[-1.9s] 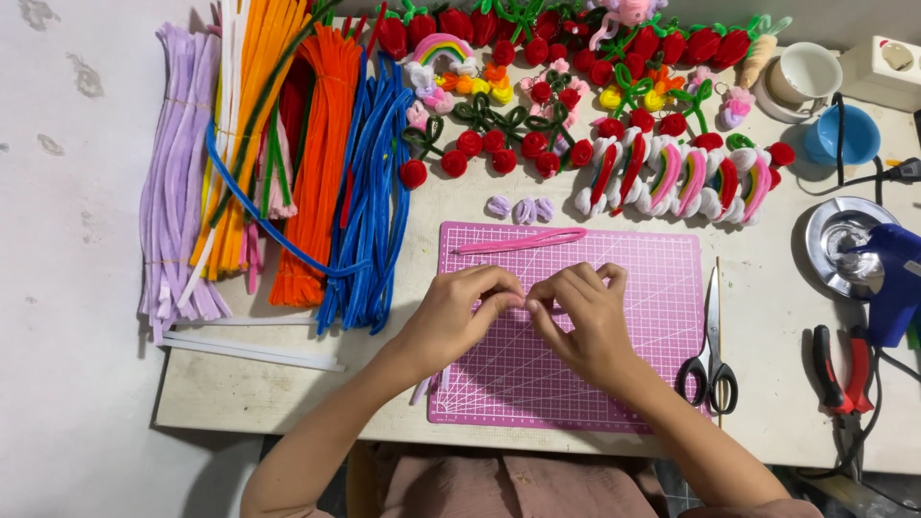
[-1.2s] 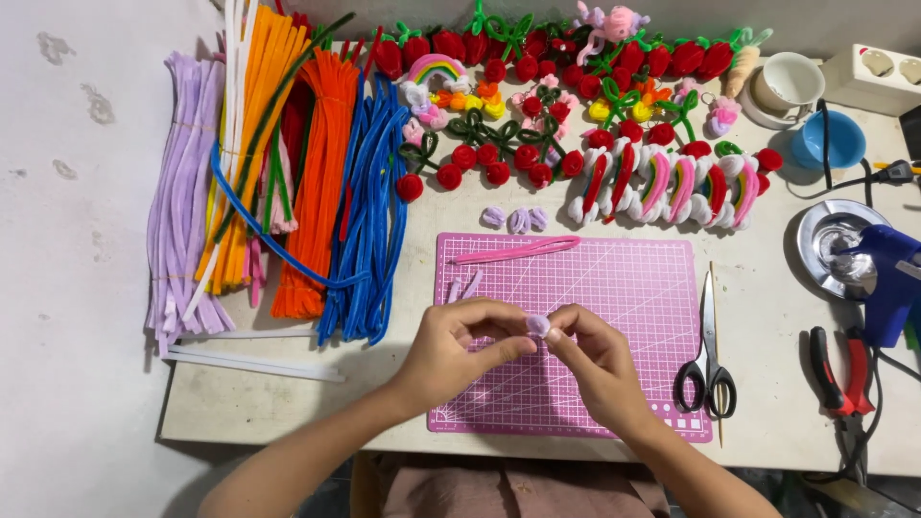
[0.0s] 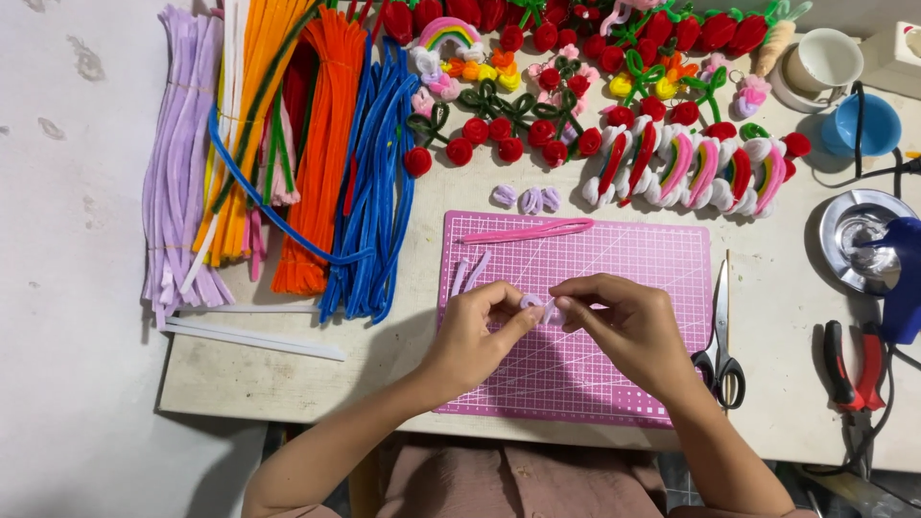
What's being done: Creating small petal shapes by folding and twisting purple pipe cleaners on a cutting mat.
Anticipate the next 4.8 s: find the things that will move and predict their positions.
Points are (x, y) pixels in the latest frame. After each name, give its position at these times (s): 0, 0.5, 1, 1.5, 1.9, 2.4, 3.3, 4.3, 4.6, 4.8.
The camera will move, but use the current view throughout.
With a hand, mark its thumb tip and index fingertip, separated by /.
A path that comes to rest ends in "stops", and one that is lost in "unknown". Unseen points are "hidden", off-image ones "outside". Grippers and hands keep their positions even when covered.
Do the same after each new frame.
small looped purple pipe cleaner: (537, 307) (535, 308) (540, 309) (537, 317) (536, 327) (530, 315) (543, 307) (549, 288) (562, 294) (561, 292)
left hand: (534, 313)/(533, 318) (536, 318)/(534, 324) (538, 318)/(531, 319) (540, 321)/(540, 324) (537, 336)/(535, 327) (530, 326)/(534, 324) (542, 323)/(546, 307) (542, 302)/(522, 255) (546, 300)/(535, 257) (553, 288)/(542, 277)
right hand: (562, 300)/(554, 292) (554, 305)/(550, 296) (558, 301)/(553, 288) (553, 322)/(545, 317) (557, 326)/(571, 332) (572, 318)/(565, 287) (560, 305)/(563, 327) (560, 279)/(545, 272) (570, 285)/(552, 281) (566, 291)/(550, 277)

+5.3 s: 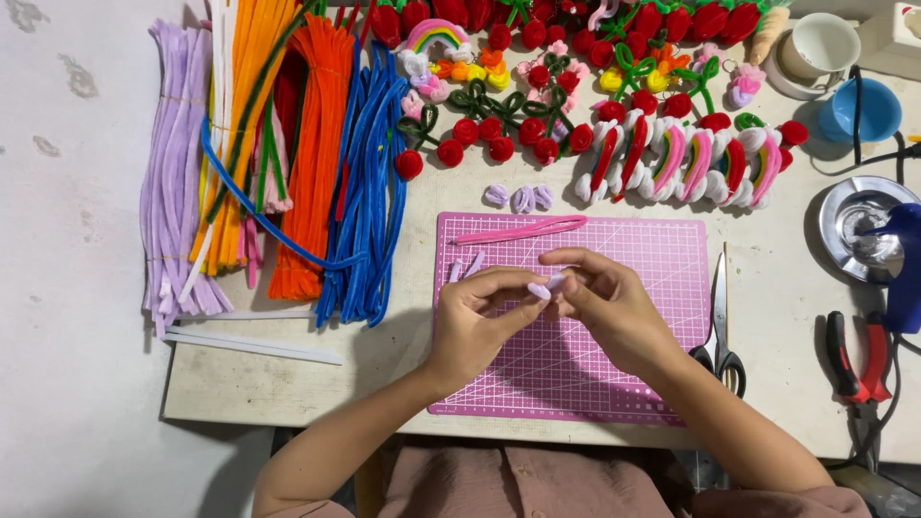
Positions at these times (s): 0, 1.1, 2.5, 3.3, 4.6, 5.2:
small looped purple pipe cleaner: (544, 288) (529, 275) (532, 281) (518, 274) (535, 264) (529, 266)
left hand: (547, 303)/(545, 282) (533, 283)/(534, 259) (534, 299)/(535, 267) (528, 278)/(520, 280) (532, 288)/(531, 270) (520, 279)/(513, 257)
right hand: (561, 280)/(547, 262) (547, 279)/(575, 286) (543, 295)/(564, 253) (558, 304)/(588, 289) (538, 281)/(539, 252) (534, 279)/(536, 249)

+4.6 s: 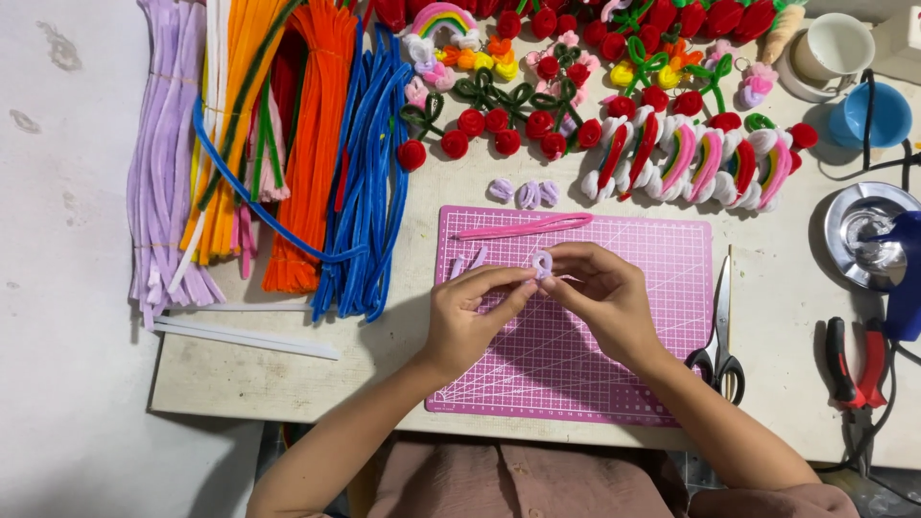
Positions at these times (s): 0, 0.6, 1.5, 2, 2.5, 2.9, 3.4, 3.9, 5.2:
small looped purple pipe cleaner: (541, 265) (535, 267) (536, 272) (535, 273) (528, 271) (535, 281) (531, 265) (530, 268) (555, 239)
left hand: (538, 290)/(538, 271) (526, 280)/(519, 257) (533, 280)/(510, 260) (528, 277)/(508, 267) (525, 273)/(507, 259) (532, 289)/(531, 295) (513, 265)/(509, 261) (533, 276)/(523, 263) (491, 242)/(500, 222)
right hand: (543, 282)/(545, 252) (539, 279)/(542, 249) (545, 277)/(534, 264) (545, 282)/(539, 274) (537, 278)/(531, 258) (532, 286)/(535, 300) (535, 273)/(535, 296) (533, 278)/(534, 290) (567, 244)/(570, 223)

